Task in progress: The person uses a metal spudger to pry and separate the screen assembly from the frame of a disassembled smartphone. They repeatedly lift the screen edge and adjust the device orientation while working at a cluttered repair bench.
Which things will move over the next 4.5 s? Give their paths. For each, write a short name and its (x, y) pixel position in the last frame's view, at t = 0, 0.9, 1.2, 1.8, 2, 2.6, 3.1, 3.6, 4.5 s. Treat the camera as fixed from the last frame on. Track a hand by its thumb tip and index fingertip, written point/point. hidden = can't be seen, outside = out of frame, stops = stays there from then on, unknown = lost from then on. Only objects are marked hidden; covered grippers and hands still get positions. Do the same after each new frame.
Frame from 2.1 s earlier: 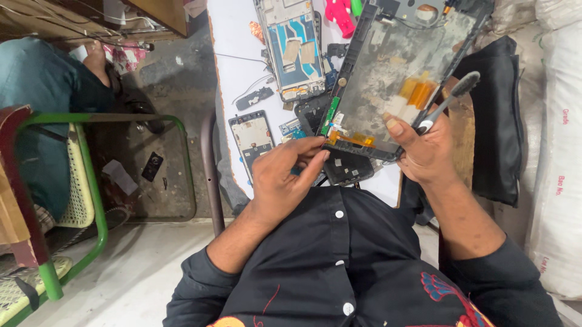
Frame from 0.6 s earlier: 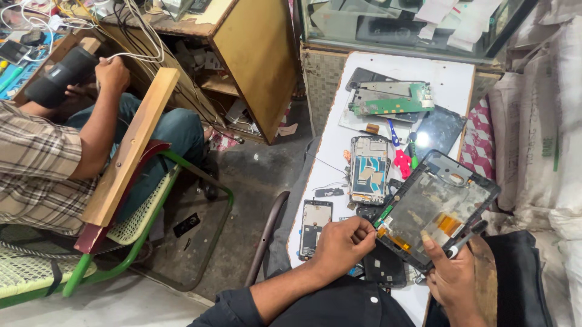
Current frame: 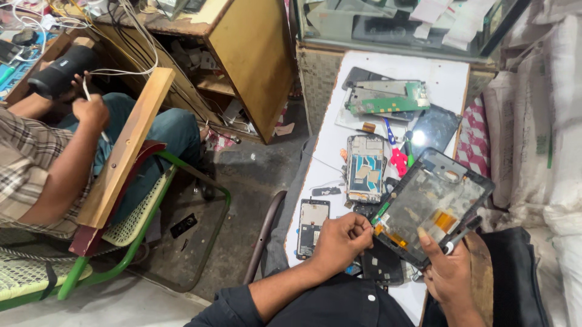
black tablet screen assembly with orange flex cables: (432, 207) (444, 208) stops
grey and white toothbrush: (456, 241) (462, 247) (463, 249) (464, 248) stops
left hand: (371, 229)/(369, 231) (374, 236)/(371, 231) (375, 241)/(366, 228) (378, 242)/(376, 228) (378, 238)/(375, 231) (378, 237)/(377, 234) (377, 237)/(376, 230) (382, 234)/(389, 222) (387, 240)/(385, 226)
right hand: (423, 234)/(426, 222) (430, 243)/(432, 232) (431, 243)/(434, 231) (430, 243)/(433, 231) (430, 243)/(433, 230) (432, 243)/(435, 229) stops

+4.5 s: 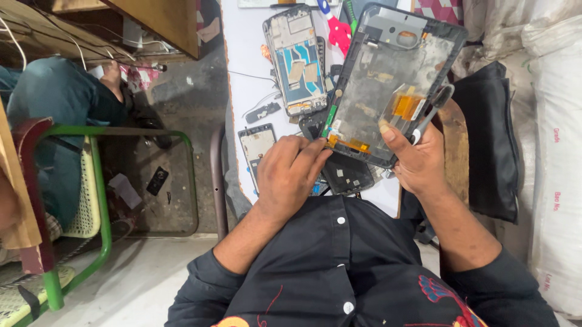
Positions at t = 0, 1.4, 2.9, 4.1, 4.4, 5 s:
left hand: (329, 153)/(322, 139) (322, 148)/(320, 144) (338, 158)/(328, 143) (332, 151)/(329, 127) (334, 151)/(326, 139) (328, 152)/(321, 139)

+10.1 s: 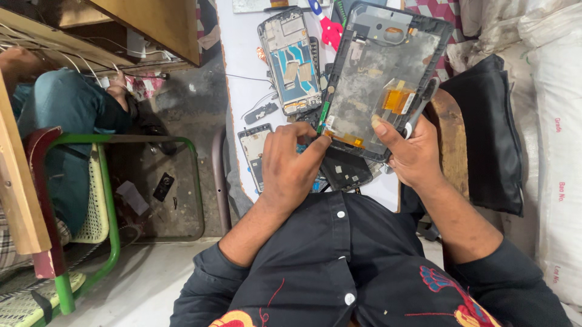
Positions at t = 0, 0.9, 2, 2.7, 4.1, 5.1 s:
black tablet screen assembly with orange flex cables: (386, 82) (378, 88) (364, 100) (367, 97) (359, 92) (359, 90)
left hand: (321, 147)/(326, 136) (326, 154)/(328, 146) (328, 159)/(327, 155) (325, 161)/(325, 154) (315, 164)/(311, 159) (316, 167)/(313, 161)
right hand: (379, 126)/(378, 111) (379, 127)/(379, 111) (376, 126)/(368, 117) (379, 126)/(373, 112) (378, 124)/(377, 118) (377, 124)/(376, 113)

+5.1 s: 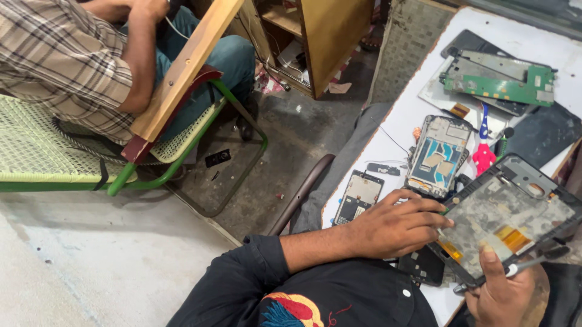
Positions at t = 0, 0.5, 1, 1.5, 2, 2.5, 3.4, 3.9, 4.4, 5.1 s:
black tablet screen assembly with orange flex cables: (502, 218) (502, 222) (507, 225) (504, 227) (497, 221) (501, 226) (488, 232) (473, 226) (474, 222) (482, 223)
grey and white toothbrush: (525, 265) (522, 266) (523, 266) (524, 269) (520, 263) (527, 269) (520, 270) (503, 262) (517, 269) (547, 278)
left hand: (427, 243)/(430, 237) (427, 248)/(428, 239) (436, 250)/(432, 239) (433, 241)/(440, 205) (422, 238)/(435, 226) (438, 245)/(446, 232) (428, 239)/(426, 243) (426, 235)/(433, 227) (425, 229)/(438, 222) (431, 229)/(443, 221)
right hand: (486, 251)/(488, 242) (484, 252)/(480, 244) (488, 252)/(490, 239) (489, 256)/(488, 242) (482, 249)/(484, 231) (487, 256)/(488, 244) (481, 259)/(486, 240) (476, 257)/(473, 245) (511, 272)/(492, 249) (524, 277)/(554, 258)

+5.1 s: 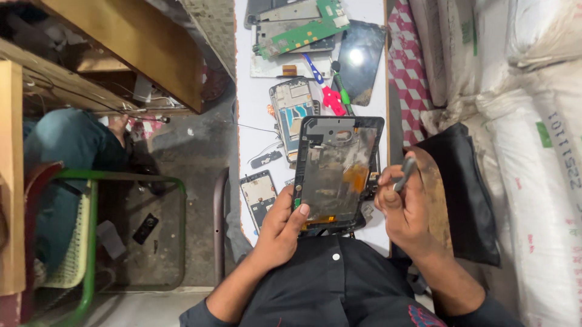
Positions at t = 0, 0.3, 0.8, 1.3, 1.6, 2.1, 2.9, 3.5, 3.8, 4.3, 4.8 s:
black tablet screen assembly with orange flex cables: (336, 173) (332, 183) (337, 188) (342, 188) (339, 189) (300, 159) (297, 173) (300, 177) (300, 177) (302, 177) (310, 179)
grey and white toothbrush: (401, 182) (390, 176) (389, 165) (388, 159) (390, 159) (367, 177) (343, 186) (343, 179) (343, 176) (347, 175) (349, 185)
left hand: (304, 208)/(312, 191) (303, 214)/(312, 194) (303, 214)/(312, 196) (308, 219)/(316, 196) (305, 220)/(313, 196) (278, 201)/(283, 177) (276, 216)/(291, 192) (278, 219)/(294, 194) (277, 223)/(292, 196) (276, 217)/(290, 196) (281, 217)/(295, 196)
right hand: (388, 192)/(396, 161) (380, 188)/(400, 158) (392, 177)/(392, 155) (391, 177)/(389, 152) (392, 175)/(391, 151) (368, 189)/(365, 178) (347, 191)/(338, 181) (346, 184)/(340, 178) (350, 183)/(345, 176) (356, 187)/(352, 180) (359, 195)/(353, 189)

